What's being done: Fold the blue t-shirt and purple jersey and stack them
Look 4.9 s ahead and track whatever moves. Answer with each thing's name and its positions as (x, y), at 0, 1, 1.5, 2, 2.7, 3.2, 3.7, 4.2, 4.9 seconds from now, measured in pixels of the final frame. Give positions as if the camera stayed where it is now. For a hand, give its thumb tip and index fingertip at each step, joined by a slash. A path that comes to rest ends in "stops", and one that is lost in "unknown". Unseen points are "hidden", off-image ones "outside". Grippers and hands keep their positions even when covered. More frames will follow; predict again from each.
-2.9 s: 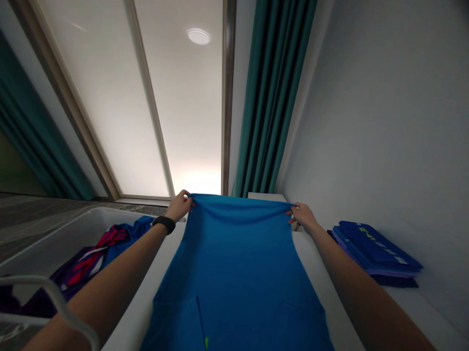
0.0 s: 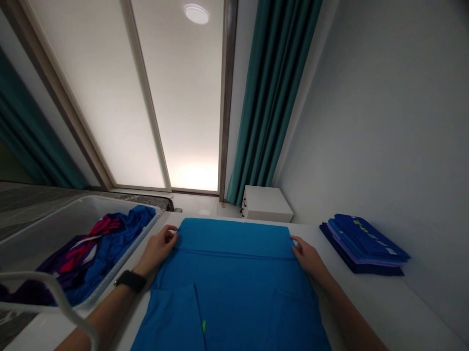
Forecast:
blue t-shirt: (234, 285) (233, 287) (235, 281) (237, 275) (242, 273) stops
left hand: (180, 235)/(178, 232) (178, 235)/(178, 233) (170, 229)/(177, 232) (171, 229)/(177, 232) (183, 222)/(187, 217) (183, 220)/(186, 221) (185, 215)/(184, 223) (187, 219)/(186, 221) (185, 228)/(191, 219)
right hand: (293, 247)/(288, 238) (269, 240)/(263, 235) (179, 249)/(184, 241) (191, 233)/(189, 234) (203, 219)/(202, 219) (184, 239)/(180, 240) (177, 251)/(170, 250) (176, 261)/(166, 250) (195, 239)/(200, 224)

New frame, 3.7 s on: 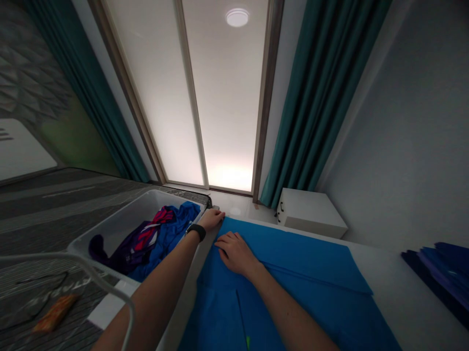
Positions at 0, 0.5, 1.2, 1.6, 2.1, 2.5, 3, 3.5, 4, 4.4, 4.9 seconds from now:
blue t-shirt: (287, 291) (287, 291) (286, 290) (285, 290) (286, 290) (287, 289) (286, 290) (280, 293) (279, 298) (277, 298) (275, 291)
left hand: (225, 214)/(224, 221) (227, 217)/(226, 220) (226, 227)/(231, 219) (225, 230)/(230, 220) (218, 220)/(220, 210) (226, 231)/(230, 220) (225, 229)/(230, 220) (227, 233)/(230, 220) (228, 231)/(230, 219) (230, 226)/(231, 217) (279, 226)/(280, 227)
right hand: (220, 250)/(214, 247) (219, 259)/(210, 246) (236, 240)/(239, 224) stops

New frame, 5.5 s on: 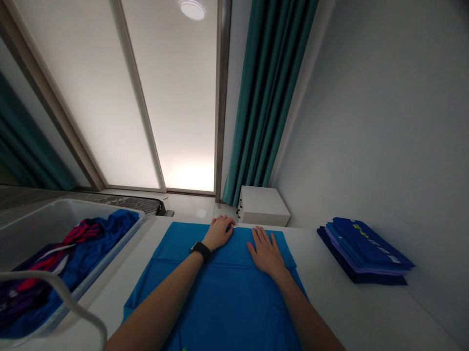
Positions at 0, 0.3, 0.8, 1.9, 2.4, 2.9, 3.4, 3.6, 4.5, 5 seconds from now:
left hand: (231, 227)/(234, 227) (234, 228)/(236, 230) (234, 227)/(236, 227) (233, 226)/(235, 227) (250, 243)/(255, 230) (251, 247)/(256, 235) (251, 247)/(255, 234) (243, 245)/(246, 231) (173, 222)/(178, 222) (174, 224)/(174, 225)

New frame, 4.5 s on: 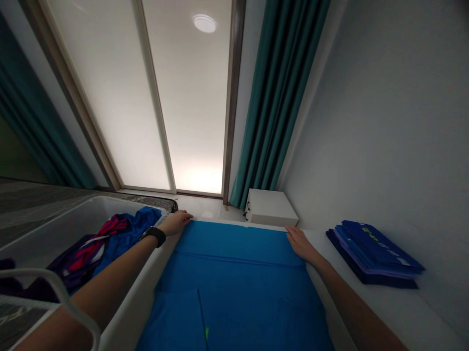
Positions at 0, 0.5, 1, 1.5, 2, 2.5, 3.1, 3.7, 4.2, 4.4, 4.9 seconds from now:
blue t-shirt: (239, 287) (238, 287) (238, 285) (238, 277) (241, 275) (239, 289) (237, 317) (239, 316) (240, 320) stops
left hand: (190, 219)/(194, 220) (191, 221)/(191, 222) (190, 225)/(189, 226) (194, 214)/(194, 214) (195, 208)/(194, 209) (185, 211)/(184, 212) (164, 267)/(167, 267) (167, 265)/(169, 261) (167, 267)/(168, 264) (168, 269)/(169, 265) (169, 264)/(170, 258)
right hand: (287, 234)/(283, 228) (290, 230)/(287, 233) (292, 237)/(292, 240) (286, 227)/(285, 228) (289, 221)/(288, 223) (300, 226)/(299, 226) (317, 280)/(311, 279) (311, 276)/(307, 266) (316, 280)/(309, 264) (313, 284)/(305, 267) (313, 276)/(307, 265)

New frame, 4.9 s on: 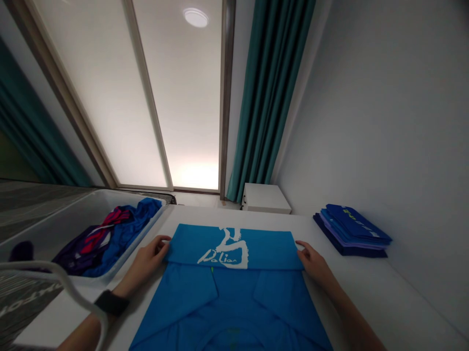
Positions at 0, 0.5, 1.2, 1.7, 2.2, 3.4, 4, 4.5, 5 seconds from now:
blue t-shirt: (233, 288) (235, 286) (234, 276) stops
left hand: (171, 244)/(171, 241) (174, 228)/(176, 227) (169, 229)/(175, 230) (168, 228)/(174, 229) (175, 233)/(179, 232) (178, 228)/(185, 225) (177, 227)/(181, 227) (181, 223)/(181, 227) (178, 222)/(181, 226)
right hand: (298, 250)/(294, 243) (295, 248)/(293, 239) (156, 264)/(162, 255) (178, 232)/(182, 235) (191, 217)/(196, 223) (182, 233)/(185, 231) (168, 263)/(166, 259) (172, 272)/(162, 256) (170, 271)/(161, 265)

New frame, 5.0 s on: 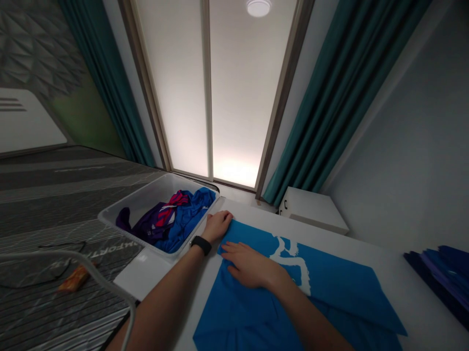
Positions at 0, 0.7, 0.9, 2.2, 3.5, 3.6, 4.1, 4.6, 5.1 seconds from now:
blue t-shirt: (293, 294) (291, 298) (292, 300) (289, 303) (290, 305) (291, 306) (287, 304) (287, 299) (290, 297)
left hand: (231, 215)/(232, 220) (232, 221)/(236, 220) (232, 222)/(235, 221) (252, 248)/(251, 227) (265, 256)/(260, 233) (272, 259)/(267, 235) (366, 313)/(361, 301) outside/(403, 331) (364, 270)/(365, 269)
right hand: (229, 268)/(219, 257) (238, 260)/(229, 261) (243, 265)/(234, 257) unknown

